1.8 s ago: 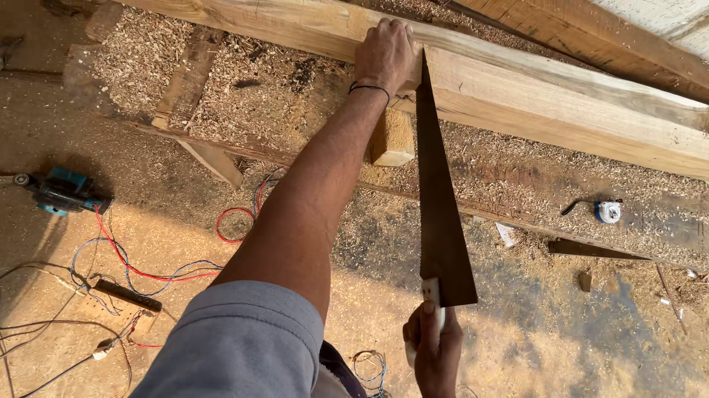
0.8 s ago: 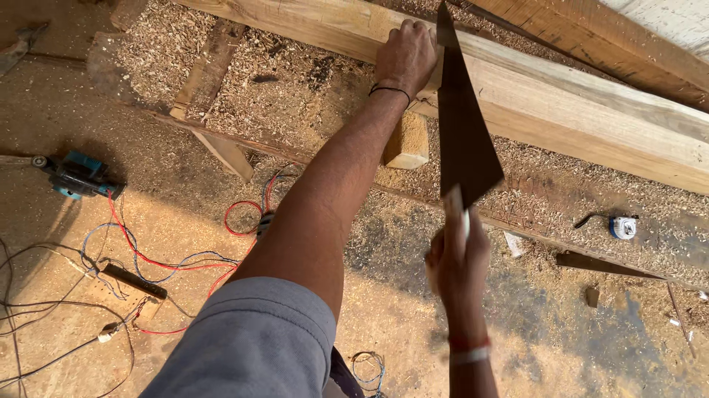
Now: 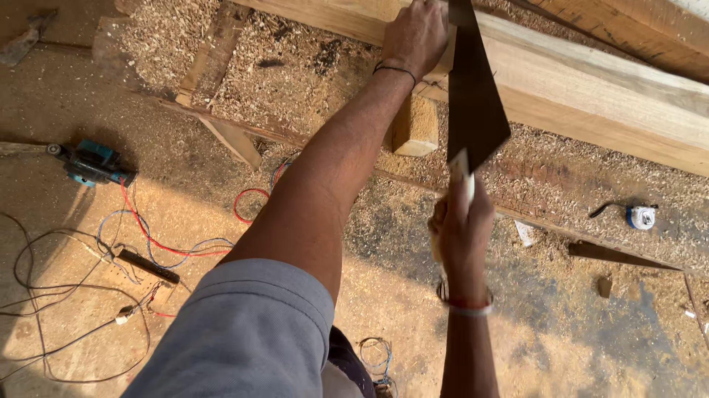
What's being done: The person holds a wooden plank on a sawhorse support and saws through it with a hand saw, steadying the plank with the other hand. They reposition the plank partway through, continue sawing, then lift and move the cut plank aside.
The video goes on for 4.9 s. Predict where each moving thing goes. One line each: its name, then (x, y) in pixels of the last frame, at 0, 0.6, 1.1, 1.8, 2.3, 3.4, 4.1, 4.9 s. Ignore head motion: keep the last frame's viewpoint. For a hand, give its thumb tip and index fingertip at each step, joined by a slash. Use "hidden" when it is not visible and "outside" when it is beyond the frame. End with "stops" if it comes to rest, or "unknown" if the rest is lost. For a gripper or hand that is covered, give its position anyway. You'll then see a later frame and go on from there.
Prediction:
hand saw with white handle: (474, 111) (471, 114) (473, 88) (464, 130) (473, 81) (480, 168) (490, 201) (483, 135)
pale squared wooden plank: (571, 102) (571, 101) (579, 101) (584, 103) (591, 105) (598, 109) (592, 105) (594, 104)
left hand: (439, 12)/(429, 24) (437, 11)/(427, 18) (431, 7)/(425, 13) (432, 5)/(429, 8) stops
right hand: (460, 183)/(444, 186) (452, 191)/(441, 189) (454, 162)/(442, 170) (445, 200)/(438, 193) (454, 154)/(441, 160) (473, 243)/(448, 248) (487, 282)/(465, 285) (472, 205)/(450, 221)

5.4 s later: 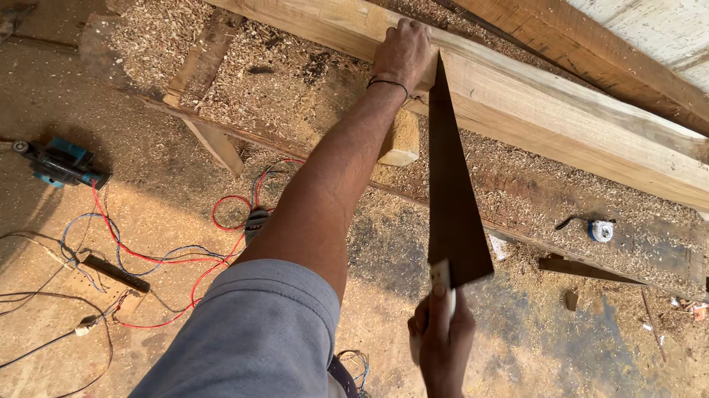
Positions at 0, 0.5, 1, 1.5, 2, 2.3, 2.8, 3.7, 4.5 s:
hand saw with white handle: (454, 205) (445, 230) (434, 214) (518, 253) (534, 125) (523, 79) (473, 87) (477, 103) (475, 125)
pale squared wooden plank: (559, 130) (552, 128) (550, 126) (570, 133) (566, 116) (488, 103) (540, 78) (545, 69) (540, 73)
left hand: (427, 27)/(413, 30) (423, 30)/(413, 33) (423, 27)/(409, 31) (416, 34)/(405, 42) (405, 77)/(386, 87) (405, 87)/(392, 97) (413, 103)/(374, 104) (416, 118)/(400, 119) (415, 122)/(397, 126)
right hand: (441, 275)/(425, 281) (429, 307)/(414, 303) (415, 291)/(403, 289) (498, 325)/(481, 323) (539, 205)/(512, 236) (550, 146)/(525, 175) (520, 128)/(510, 152) (510, 135)/(495, 168) (518, 151)/(504, 187)

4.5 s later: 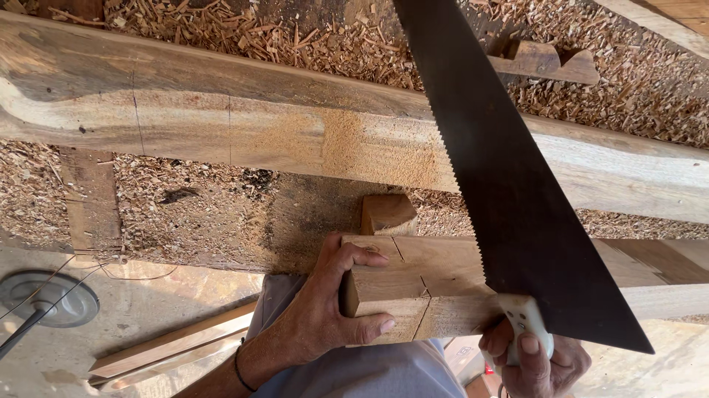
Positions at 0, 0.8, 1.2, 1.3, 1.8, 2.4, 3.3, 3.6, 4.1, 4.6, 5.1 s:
hand saw with white handle: (515, 205) (532, 188) (568, 209) (576, 268) (502, 383) (475, 352) (429, 353) (442, 348) (491, 319) (499, 296) (508, 265)
pale squared wooden plank: (626, 282) (618, 310) (606, 299) (633, 302) (657, 274) (691, 277) (638, 299) (669, 309) (680, 289) (660, 254) (647, 263)
left hand: (389, 327)/(381, 260) (384, 294)/(377, 232) (386, 234)/(379, 186) (394, 198)/(388, 163) (404, 176)/(441, 127) (404, 169)/(427, 84) (418, 211)/(450, 152) (417, 209)/(448, 145) (400, 203)/(424, 126) (390, 207)/(408, 123) (400, 216)/(408, 133)
right hand: (535, 333)/(503, 341) (527, 304)/(494, 309) (533, 301)/(497, 288) (530, 354)/(500, 329) outside (440, 393)/(416, 382) (377, 394)/(358, 378) (393, 391)/(377, 373) (457, 370)/(440, 351) (477, 349)/(458, 336) (481, 327)/(461, 314)

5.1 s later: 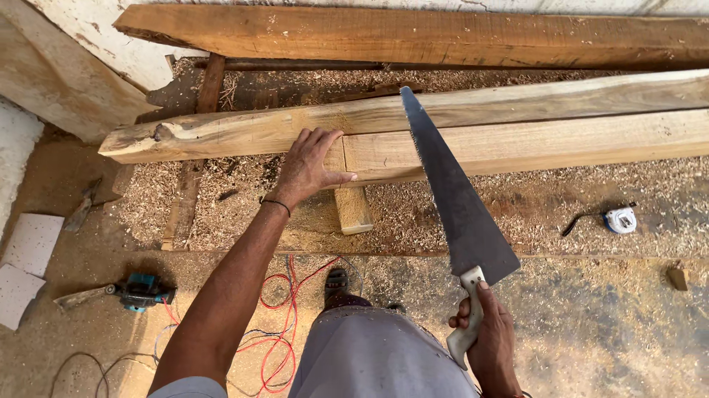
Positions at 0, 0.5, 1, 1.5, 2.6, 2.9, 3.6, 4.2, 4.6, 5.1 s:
hand saw with white handle: (460, 210) (451, 195) (452, 197) (453, 207) (456, 204) (455, 194) (418, 54) (360, 95) (361, 125) (361, 125)
pale squared wooden plank: (521, 146) (526, 145) (632, 136) (630, 135) (590, 137) (564, 136) (527, 143) (517, 142) (526, 139) (531, 146)
left hand: (356, 185)/(338, 133) (354, 160)/(344, 138) (353, 201)/(345, 136) (357, 201)/(348, 146) (365, 207)/(356, 152) (365, 206)/(347, 150) (365, 197)/(342, 141) (376, 195)/(350, 139) (378, 199)/(351, 143) (374, 207)/(352, 151)
right hand: (484, 286)/(466, 289) (469, 272)/(450, 271) (464, 280)/(445, 281) (466, 290)/(447, 291) (479, 287)/(455, 297) (500, 261)/(478, 283) (480, 92)/(486, 124) (432, 94)/(441, 110) (451, 116)/(458, 115) (458, 128)/(461, 138)

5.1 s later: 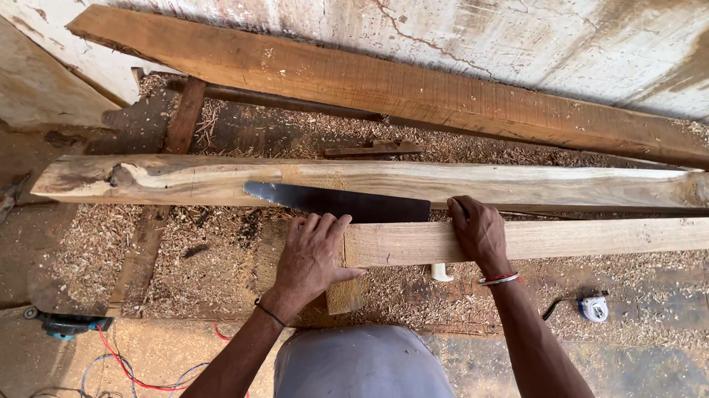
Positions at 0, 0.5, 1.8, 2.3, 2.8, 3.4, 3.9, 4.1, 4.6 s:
pale squared wooden plank: (526, 240) (522, 240) (517, 240) (517, 241) (531, 240) (599, 242) stops
left hand: (362, 280)/(343, 216) (363, 283)/(343, 219) (362, 281)/(343, 218) (363, 282)/(343, 219) (362, 284)/(343, 218) (350, 287)/(337, 220) (351, 289)/(338, 221) (352, 288)/(339, 221) (345, 287)/(338, 218)
right hand: (453, 200)/(452, 207) (452, 202)/(452, 205) (452, 200)/(454, 205) (452, 201)/(454, 205) (454, 202)/(452, 206) (449, 206)/(449, 211) (449, 206)/(448, 212) (449, 205)/(448, 212) (478, 220)/(483, 209)

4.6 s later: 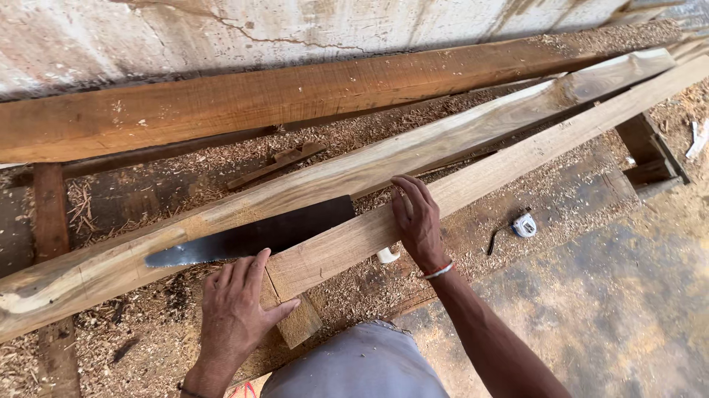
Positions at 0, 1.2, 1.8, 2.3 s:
pale squared wooden plank: (493, 170) (466, 187) (432, 210) (472, 205)
left hand: (297, 309)/(263, 246) (272, 308)/(260, 237) (282, 310)/(294, 236) (299, 323)/(304, 244)
right hand: (393, 193)/(394, 181) (380, 344)/(375, 332) (291, 367)/(286, 360) (346, 331)/(324, 326)

